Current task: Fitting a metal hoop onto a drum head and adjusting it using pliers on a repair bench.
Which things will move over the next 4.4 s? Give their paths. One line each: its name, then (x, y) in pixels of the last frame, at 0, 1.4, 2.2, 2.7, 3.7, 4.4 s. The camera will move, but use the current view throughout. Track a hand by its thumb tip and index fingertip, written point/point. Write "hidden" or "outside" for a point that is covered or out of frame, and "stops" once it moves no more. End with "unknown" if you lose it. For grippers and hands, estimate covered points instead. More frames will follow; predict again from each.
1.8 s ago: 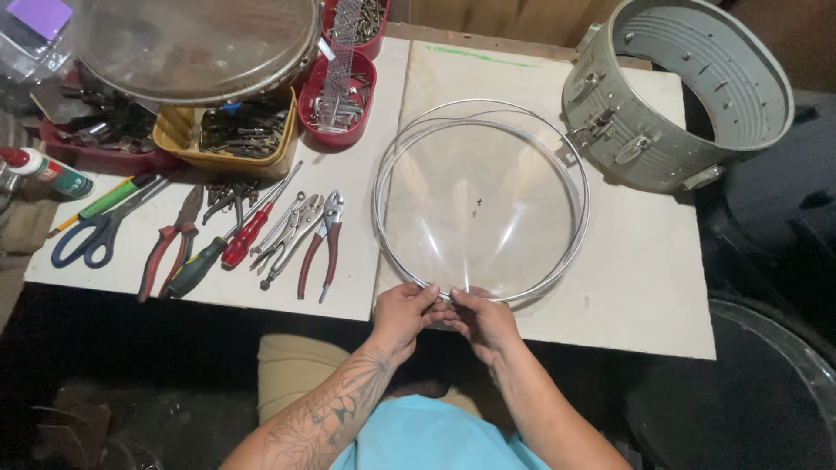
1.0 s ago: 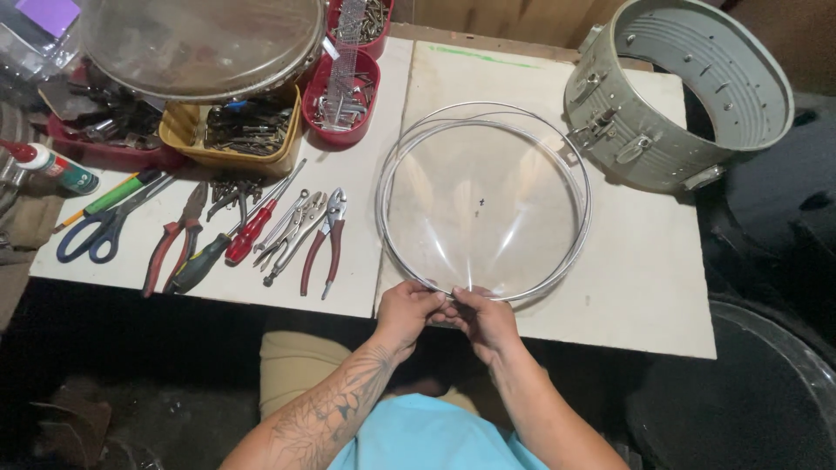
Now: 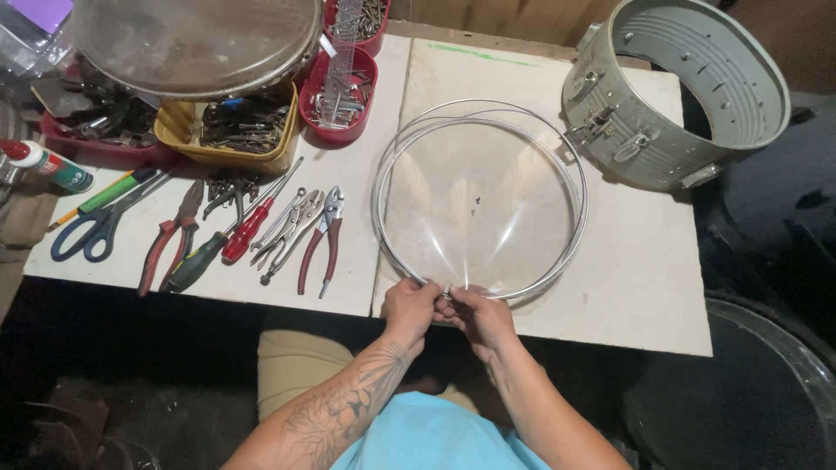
right hand: (445, 287)/(452, 293) (460, 284)/(460, 296) (459, 284)/(457, 296) (460, 283)/(457, 294) stops

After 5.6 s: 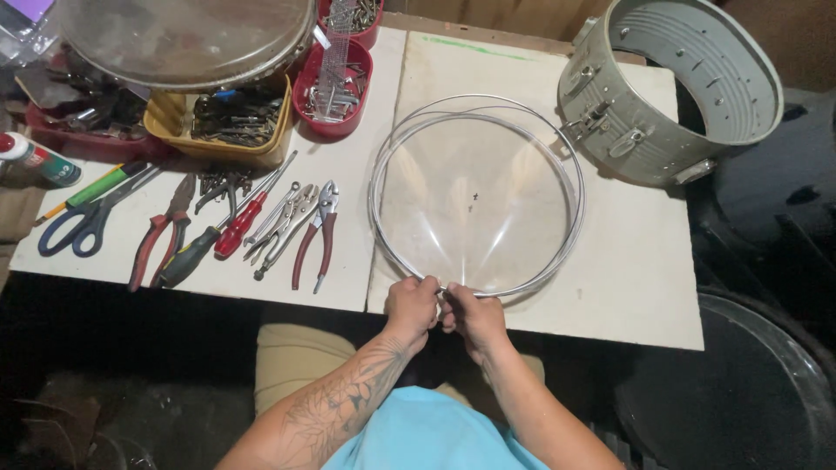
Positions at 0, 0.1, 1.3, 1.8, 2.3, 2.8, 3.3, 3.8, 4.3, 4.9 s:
silver locking pliers: (287, 226) (287, 226) (291, 217) (206, 198) (342, 291) (421, 326) (428, 325) (426, 326) (426, 327) (421, 332)
left hand: (435, 284)/(437, 294) (436, 285)/(438, 295) (276, 254)/(274, 247) (209, 226)/(227, 207) (349, 324)/(375, 289) (417, 363)/(423, 350) (422, 360)/(432, 345) (419, 358)/(425, 354) stops

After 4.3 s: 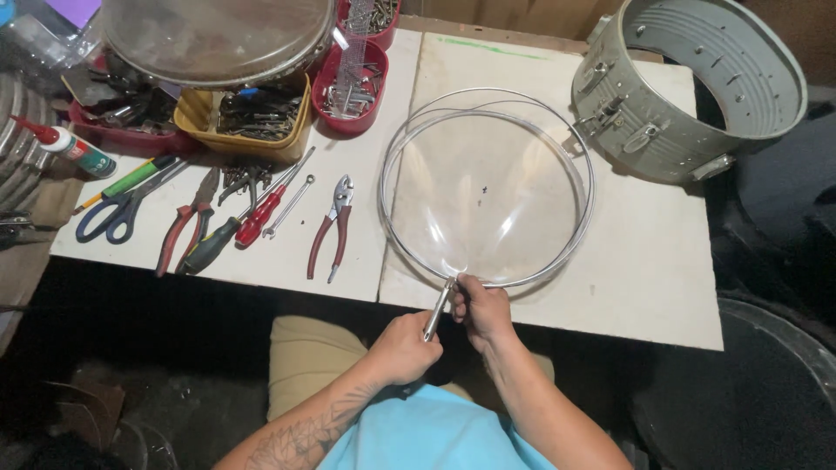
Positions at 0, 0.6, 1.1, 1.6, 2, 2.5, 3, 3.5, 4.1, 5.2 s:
silver locking pliers: (436, 315) (431, 320) (431, 319) (430, 319) (427, 313) (432, 304) (426, 332) (428, 332) (325, 265) (300, 234)
left hand: (430, 345)/(432, 345) (427, 347)/(432, 343) (426, 346)/(432, 329) (426, 345)/(427, 344) (433, 329)/(427, 338) (427, 326)/(431, 333) (435, 335)/(430, 341) (438, 338)/(433, 341) (335, 280)/(315, 266) (456, 273)/(456, 290)
right hand: (457, 275)/(455, 287) (472, 286)/(459, 290) (472, 289)/(460, 291) (465, 316)/(460, 315) (415, 373)/(399, 363) (399, 348)/(370, 360) (488, 286)/(467, 296) (462, 282)/(460, 290) stops

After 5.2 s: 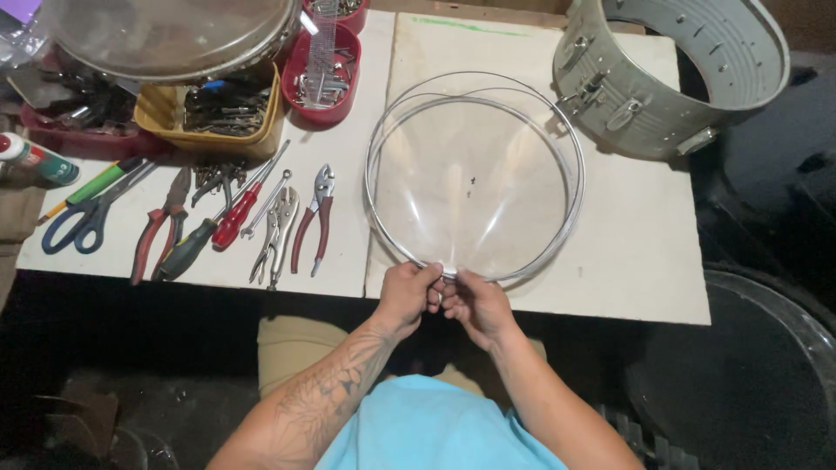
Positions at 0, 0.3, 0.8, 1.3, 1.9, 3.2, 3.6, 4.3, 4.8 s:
left hand: (442, 265)/(442, 282) (440, 264)/(441, 282) (440, 270)/(439, 283) (444, 270)/(441, 285) (445, 272)/(441, 284) (373, 230)/(361, 211) (380, 194)/(372, 194) (374, 195)/(380, 206) (365, 195)/(362, 191)
right hand: (455, 269)/(446, 282) (471, 269)/(458, 272) (467, 276)/(458, 278) (468, 276)/(459, 279) (473, 275)/(462, 279) (461, 273)/(467, 280) stops

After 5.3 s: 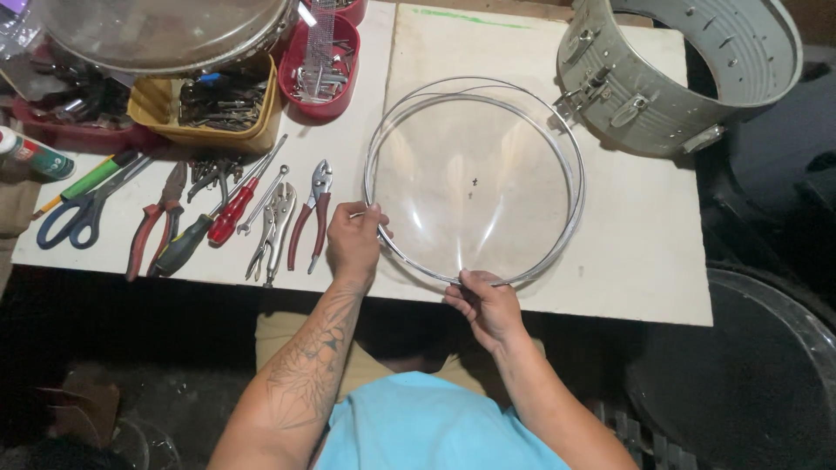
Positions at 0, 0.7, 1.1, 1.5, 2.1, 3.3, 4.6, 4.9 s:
left hand: (372, 206)/(366, 206) (378, 206)/(370, 205) (440, 271)/(434, 268) (445, 264)/(440, 265) stops
right hand: (463, 272)/(465, 280) (464, 272)/(465, 279) (462, 263)/(463, 271) (480, 263)/(461, 267) (467, 272)/(463, 273) (485, 276)/(463, 268) (466, 267)/(462, 265) (465, 270)/(461, 267)

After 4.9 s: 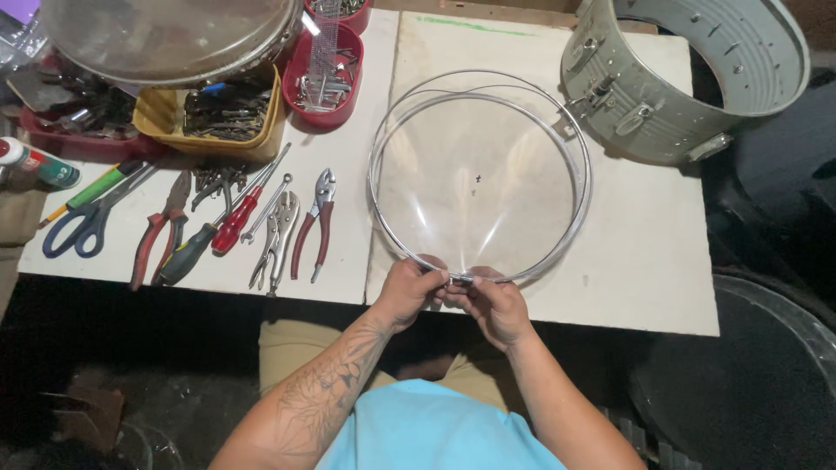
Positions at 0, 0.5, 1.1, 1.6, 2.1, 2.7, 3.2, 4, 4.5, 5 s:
left hand: (452, 274)/(449, 273) (452, 275)/(450, 275) (424, 291)/(425, 299) (376, 189)/(374, 179) (370, 191)/(378, 177) (371, 196)/(369, 175) (372, 202)/(368, 172) (425, 266)/(423, 252) (441, 276)/(434, 265) (431, 274)/(429, 265)
right hand: (470, 278)/(466, 275) (473, 278)/(467, 276) (471, 302)/(463, 314) (575, 204)/(584, 197) (570, 211)/(595, 205) (569, 215)/(592, 211) (576, 212)/(602, 210) (480, 269)/(481, 279) (469, 276)/(471, 276) (472, 285)/(471, 277)

